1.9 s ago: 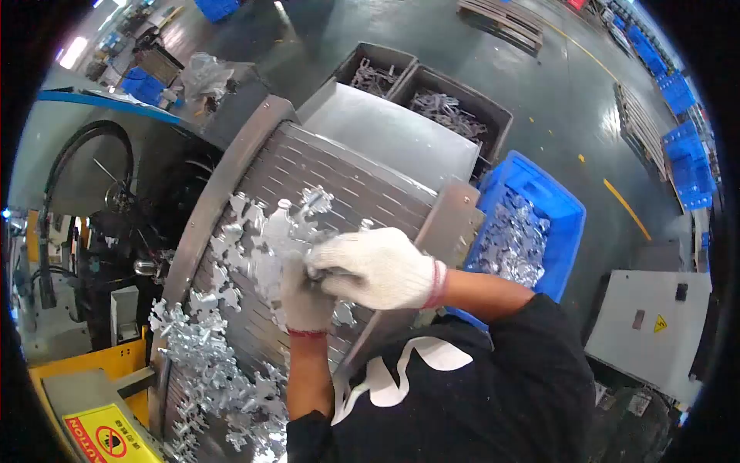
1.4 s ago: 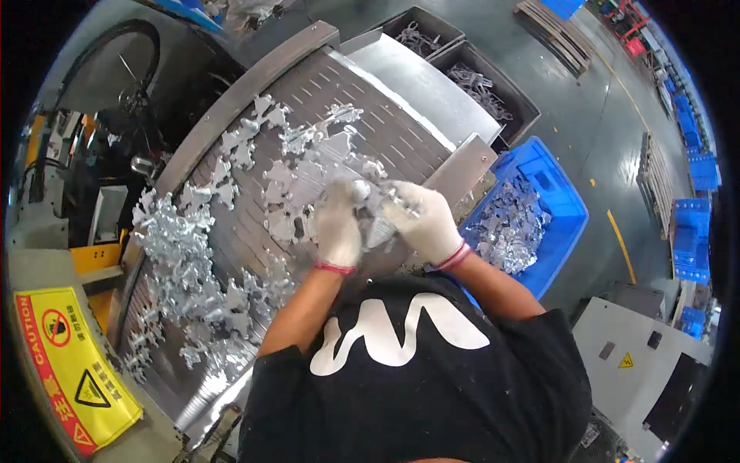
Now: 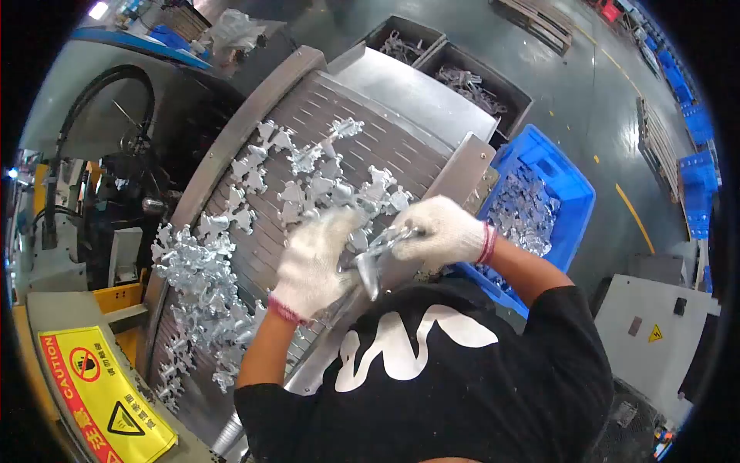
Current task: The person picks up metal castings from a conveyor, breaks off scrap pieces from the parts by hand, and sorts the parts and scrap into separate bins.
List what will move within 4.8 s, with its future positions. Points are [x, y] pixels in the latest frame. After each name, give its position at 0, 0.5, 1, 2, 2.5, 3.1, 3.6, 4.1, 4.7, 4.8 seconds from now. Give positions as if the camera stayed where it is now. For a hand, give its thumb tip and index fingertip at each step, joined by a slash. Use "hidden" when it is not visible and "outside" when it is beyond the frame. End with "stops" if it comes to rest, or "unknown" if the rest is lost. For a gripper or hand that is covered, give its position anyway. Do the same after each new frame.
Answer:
silver metal casting cluster: [370, 255] [356, 198] [358, 209] [372, 211] [366, 245] [360, 138] [366, 145] hidden hidden hidden
silver metal casting cluster: [324, 146] [324, 146] [324, 146] [324, 146] [324, 146] [324, 146] [324, 146] [324, 123] [362, 104] [375, 142]
left hand: [360, 264]/[353, 223] [361, 216]/[356, 211] [368, 211]/[376, 209] [381, 214]/[395, 222] [369, 263]/[362, 247] [383, 153]/[392, 165] [382, 170]/[375, 168] [368, 223]/[351, 175] [347, 231]/[351, 213] [337, 249]/[339, 228]
right hand: [396, 249]/[394, 235] [398, 173]/[397, 170] [399, 216]/[393, 209] [405, 230]/[398, 226] [387, 243]/[384, 236] [504, 245]/[517, 230] [388, 181]/[404, 157] [335, 148]/[326, 129] [414, 83]/[399, 96] [425, 125]/[414, 145]

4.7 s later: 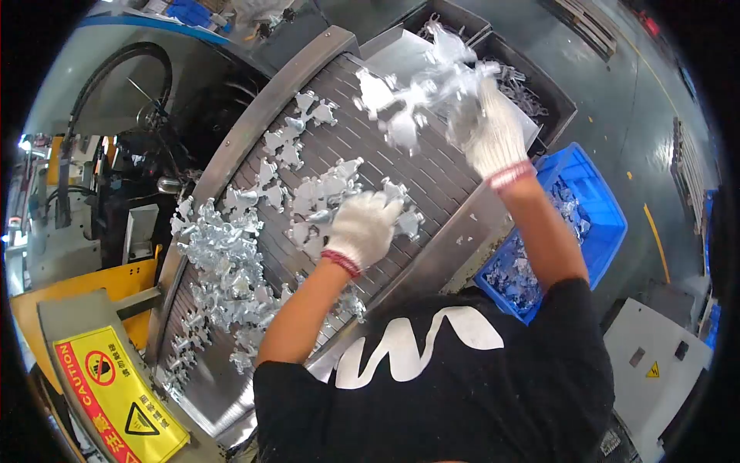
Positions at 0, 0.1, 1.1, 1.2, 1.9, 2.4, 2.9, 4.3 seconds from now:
silver metal casting cluster: [422, 93] [431, 136] [388, 242] [388, 238] [377, 242] [388, 235] [389, 227] [405, 209]
left hand: [389, 226]/[395, 207] [377, 245]/[381, 223] [395, 298]/[407, 283] [411, 281]/[417, 260] [384, 278]/[395, 251] [402, 264]/[402, 242] [401, 253]/[423, 242] [413, 248]/[423, 237]
right hand: [484, 80]/[466, 91] [489, 128]/[474, 148] [387, 229]/[377, 222] [382, 238]/[384, 219] [417, 281]/[411, 270] [480, 262]/[483, 246] [399, 282]/[392, 273] [429, 288]/[413, 270]

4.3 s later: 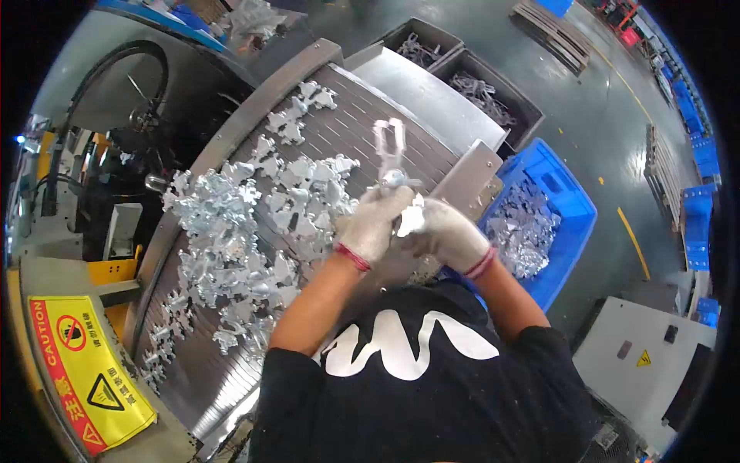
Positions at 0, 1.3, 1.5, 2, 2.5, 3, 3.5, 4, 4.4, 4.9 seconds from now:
silver metal casting cluster: hidden [328, 218] [333, 239] [304, 255] [332, 249] [324, 244] [342, 241] [342, 220] [358, 205] [358, 243]
left hand: [404, 187]/[412, 183] [339, 259]/[319, 232] [313, 283]/[306, 270] [281, 238]/[316, 213] [308, 221]/[336, 218] [318, 222]/[346, 223] [367, 233]/[377, 230] [313, 193]/[348, 188] [374, 225]/[380, 210] [345, 249]/[339, 245]
right hand: [420, 237]/[404, 219] [331, 219]/[329, 198] [342, 213]/[342, 200] [347, 301]/[328, 295] [360, 253]/[353, 235] [481, 241]/[497, 218] [349, 230]/[343, 212] [470, 239]/[480, 220] [381, 215]/[379, 199] [371, 229]/[369, 221]

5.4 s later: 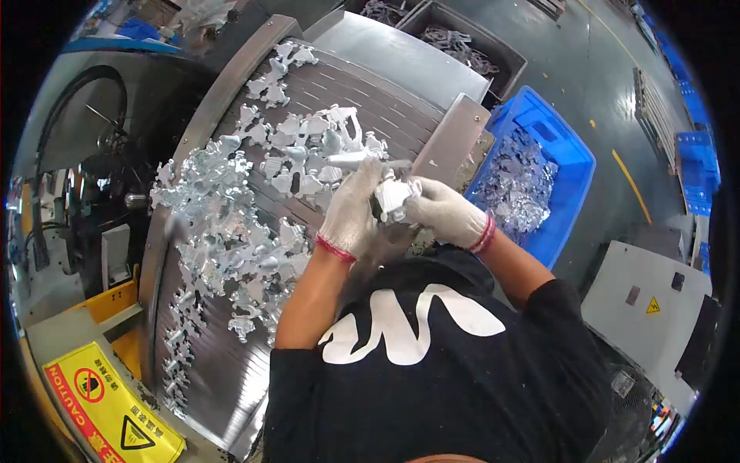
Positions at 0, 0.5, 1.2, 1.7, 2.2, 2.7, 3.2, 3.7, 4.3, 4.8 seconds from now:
silver metal casting cluster: [356, 160] [387, 158] [408, 70] hidden hidden hidden hidden hidden hidden hidden
silver metal casting cluster: [281, 72] [281, 72] [281, 72] [281, 72] [281, 72] [275, 82] [311, 126] [349, 180] [382, 205] [375, 182]
left hand: [369, 158]/[403, 170] [412, 175]/[421, 180] [400, 120]/[385, 113] [357, 224]/[347, 218] [346, 229]/[335, 231] [337, 231]/[328, 214] [336, 172]/[330, 154] [330, 202]/[354, 181] [368, 191]/[400, 189] [354, 166]/[392, 160]
right hand: [397, 208]/[384, 197] [408, 214]/[407, 214] [496, 184]/[503, 173] [296, 152]/[303, 121] [296, 149]/[309, 139] [275, 71]/[269, 65] [321, 121]/[320, 105] [378, 209]/[365, 210] [407, 222]/[394, 213] [484, 218]/[491, 189]

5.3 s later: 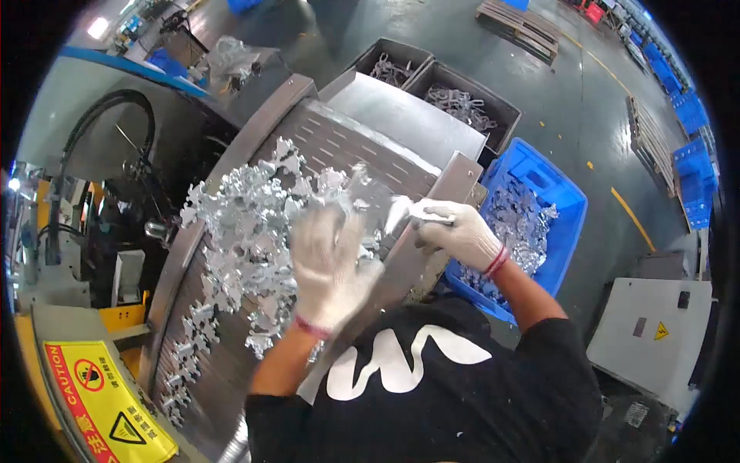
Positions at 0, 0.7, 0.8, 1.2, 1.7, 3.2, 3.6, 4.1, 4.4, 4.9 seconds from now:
silver metal casting cluster: [391, 211] [369, 215] [381, 220] [397, 237] [382, 224] [357, 189] [373, 171] [370, 163] [368, 158] hidden
silver metal casting cluster: hidden hidden hidden hidden hidden hidden hidden [329, 208] [316, 217] [313, 209]
left hand: [372, 259]/[368, 220] [381, 228]/[383, 235] [392, 239]/[394, 236] [410, 251]/[415, 253] [411, 230]/[422, 214] [377, 214]/[382, 214] [372, 209]/[356, 194] [357, 270]/[348, 255] [356, 269]/[346, 254] [336, 250]/[325, 227]
right hand: [421, 232]/[413, 222] [496, 240]/[504, 227] [491, 241]/[500, 227] [436, 259]/[423, 243] [417, 242]/[417, 232] [483, 245]/[494, 224] [420, 243]/[424, 222] [326, 189]/[315, 166] [308, 203]/[309, 196] [325, 196]/[325, 183]

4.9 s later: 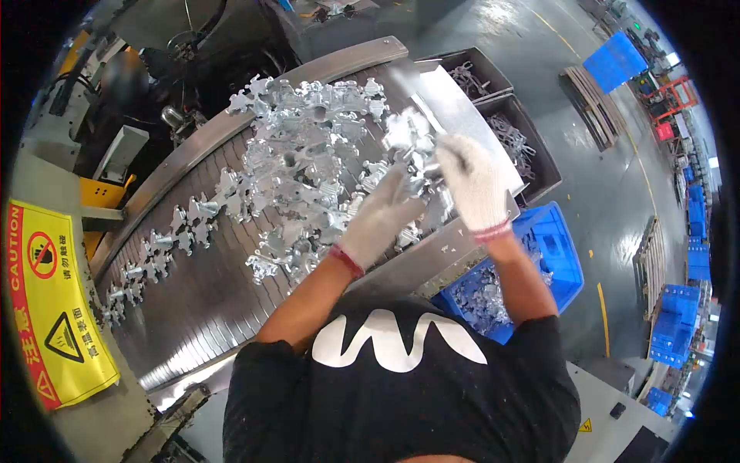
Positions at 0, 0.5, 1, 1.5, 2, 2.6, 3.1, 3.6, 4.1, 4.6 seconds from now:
silver metal casting cluster: [416, 160] [403, 205] [409, 207] [434, 199] [410, 250] [412, 215] [421, 244] [459, 249] [447, 236] [463, 258]
left hand: [417, 208]/[410, 182] [402, 186]/[425, 200] [404, 176]/[441, 194] [433, 185]/[447, 187] [389, 268]/[398, 229] [426, 228]/[423, 237] [430, 265]/[425, 265] [467, 268]/[460, 274] [456, 255]/[457, 256] [437, 254]/[437, 252]
right hand: [439, 155]/[440, 144] [421, 224]/[413, 223] [504, 285]/[508, 282] [444, 227]/[434, 220] [427, 269]/[425, 253] [456, 262]/[447, 255] [439, 272]/[431, 268] [482, 287]/[482, 280] [465, 258]/[452, 249] [475, 258]/[471, 254]

